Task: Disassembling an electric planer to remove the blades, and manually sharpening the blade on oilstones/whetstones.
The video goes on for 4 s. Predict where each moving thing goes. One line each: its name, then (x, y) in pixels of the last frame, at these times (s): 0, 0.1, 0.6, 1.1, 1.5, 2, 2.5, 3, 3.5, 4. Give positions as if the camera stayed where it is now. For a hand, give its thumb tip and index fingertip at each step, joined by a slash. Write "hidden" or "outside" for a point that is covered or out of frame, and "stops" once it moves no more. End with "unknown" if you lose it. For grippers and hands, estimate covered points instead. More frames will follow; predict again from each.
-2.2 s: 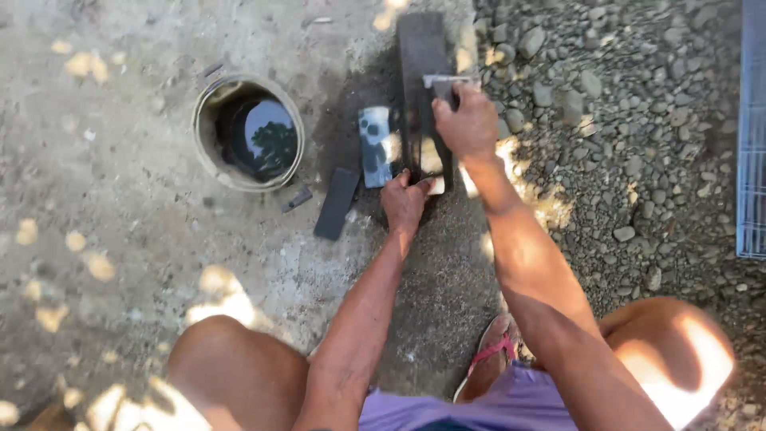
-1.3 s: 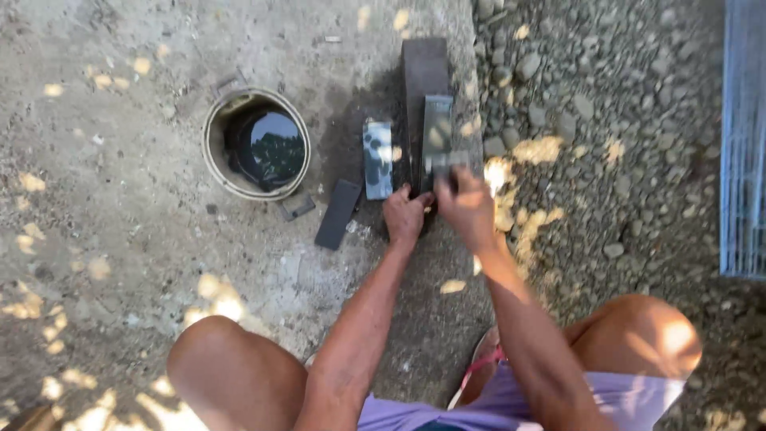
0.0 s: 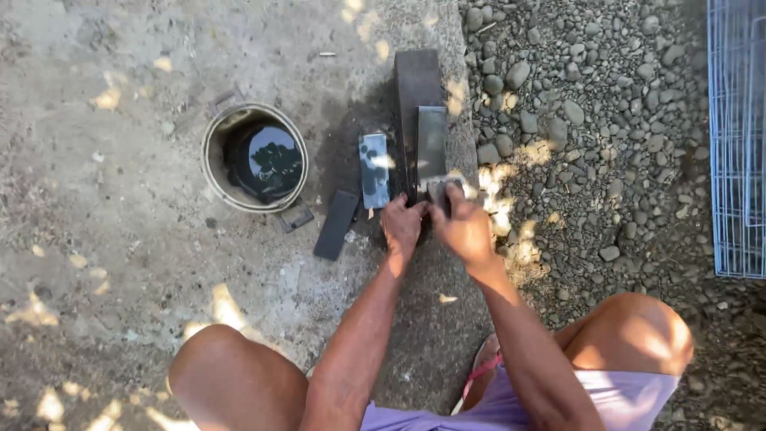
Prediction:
metal planer blade with holder: (443, 187) (444, 159) (449, 122) (456, 184) (445, 150) (448, 125) (440, 173) (443, 168) (442, 174) (446, 176)
left hand: (426, 203)/(415, 198) (431, 203)/(415, 199) (430, 202)/(417, 198) (430, 201)/(415, 197) (429, 203)/(416, 198) (429, 201)/(413, 193) (415, 189)/(406, 193) (289, 139)/(277, 132) (421, 79)/(422, 102) (433, 115)/(419, 104)
right hand: (434, 184)/(438, 178) (439, 177)/(449, 167) (438, 143)/(449, 133) (436, 187)/(451, 163) (437, 173)/(445, 162) (437, 149)/(447, 139) (431, 191)/(442, 173) (434, 191)/(450, 172) (433, 192)/(445, 178) (434, 199)/(446, 182)

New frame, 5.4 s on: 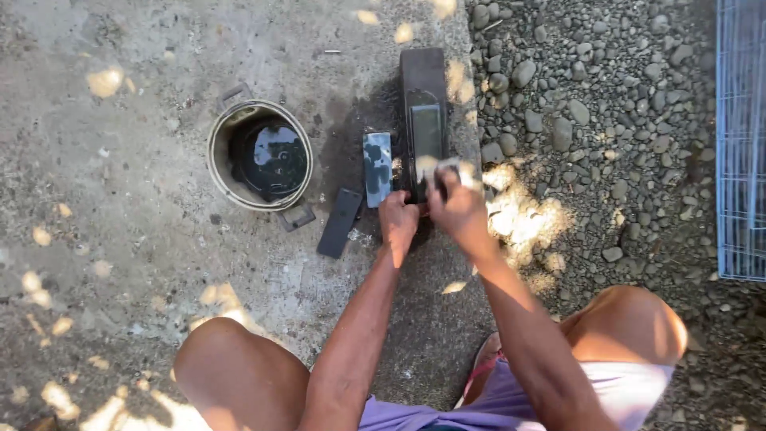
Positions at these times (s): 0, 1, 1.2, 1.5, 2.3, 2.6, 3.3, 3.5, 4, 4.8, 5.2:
metal planer blade with holder: (445, 170) (438, 194) (429, 127) (435, 140) (433, 118) (433, 132) (439, 149) (445, 170) (440, 151) (438, 128) (435, 124)
right hand: (433, 186)/(440, 169) (428, 187)/(436, 179) (427, 151)/(435, 138) (428, 156)/(438, 144) (426, 138)/(438, 124) (428, 149)/(435, 137) (432, 169)/(442, 155) (433, 184)/(440, 171) (431, 165)/(442, 154) (434, 144)/(444, 128) (429, 148)/(440, 134)

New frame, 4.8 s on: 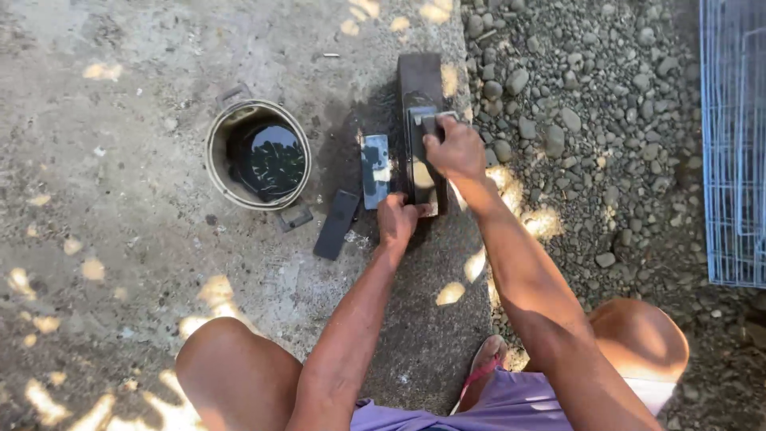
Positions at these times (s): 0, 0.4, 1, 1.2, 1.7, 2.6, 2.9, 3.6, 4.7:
metal planer blade with holder: (434, 121) (431, 117) (429, 136) (426, 159) (440, 168) (437, 114) (428, 122) (424, 122) (413, 121)
right hand: (430, 137)/(441, 121) (425, 141)/(436, 127) (422, 154)/(432, 144) (422, 176)/(429, 160) (428, 184)/(440, 166) (427, 137)/(439, 121) (425, 146)/(435, 133) (419, 144)/(425, 131) (407, 135)/(416, 123)

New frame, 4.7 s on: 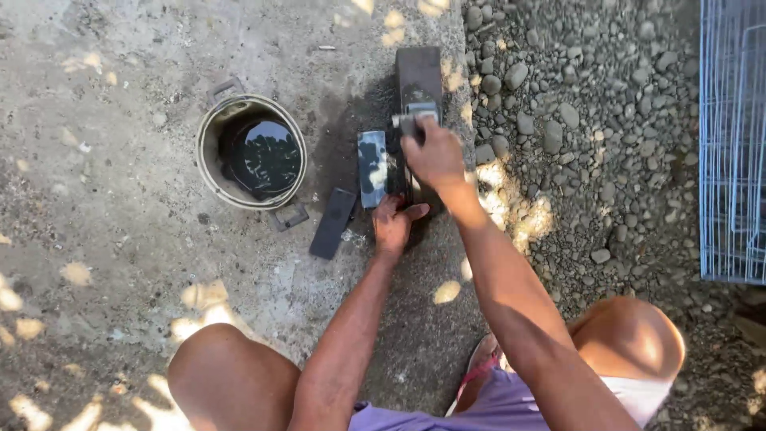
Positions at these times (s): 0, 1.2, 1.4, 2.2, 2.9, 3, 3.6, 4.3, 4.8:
metal planer blade with holder: (414, 121) (420, 112) (420, 161) (419, 135) (423, 178) (417, 122) (423, 187) (419, 166) (430, 175)
right hand: (408, 135)/(417, 123) (411, 139)/(421, 129) (415, 184)/(424, 162) (409, 152)/(419, 142) (415, 192)/(421, 170) (411, 137)/(421, 121) (418, 193)/(423, 173) (419, 184)/(413, 165) (420, 193)/(427, 170)

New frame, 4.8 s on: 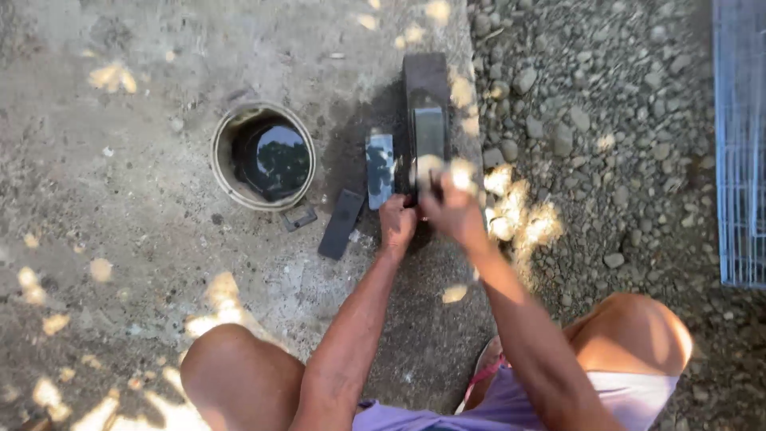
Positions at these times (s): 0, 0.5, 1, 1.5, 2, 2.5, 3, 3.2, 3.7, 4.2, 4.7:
metal planer blade with holder: (436, 176) (426, 121) (427, 154) (429, 191) (423, 136) (422, 132) (427, 182) (424, 116) (419, 158) (427, 183) (427, 185)
right hand: (426, 193)/(433, 171) (416, 140)/(427, 125) (428, 180)/(421, 163) (423, 210)/(431, 187) (416, 153)/(427, 137) (414, 146)/(418, 138) (421, 193)/(416, 172) (415, 133)/(423, 123) (414, 175)/(420, 161) (418, 186)/(424, 176) (419, 204)/(433, 181)

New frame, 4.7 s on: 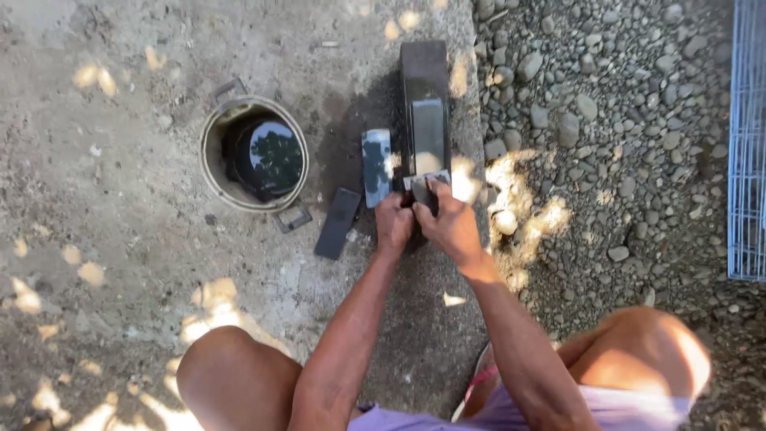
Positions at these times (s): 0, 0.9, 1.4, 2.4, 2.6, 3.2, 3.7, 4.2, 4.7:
metal planer blade with holder: (426, 184) (422, 134) (421, 115) (421, 176) (419, 137) (424, 182) (421, 145) (421, 125) (423, 179)
left hand: (410, 205)/(407, 202) (414, 210)/(414, 202) (424, 207)/(414, 208) (418, 208)/(405, 206) (420, 209)/(407, 211) (409, 207)/(405, 205) (414, 204)/(411, 204) (426, 211)/(411, 212) (405, 198)/(413, 202)
right hand: (419, 204)/(433, 180) (413, 152)/(422, 140) (413, 129)/(423, 116) (418, 191)/(425, 164) (412, 159)/(421, 143) (416, 189)/(427, 177) (415, 164)/(421, 150) (411, 141)/(423, 128) (419, 189)/(424, 182)

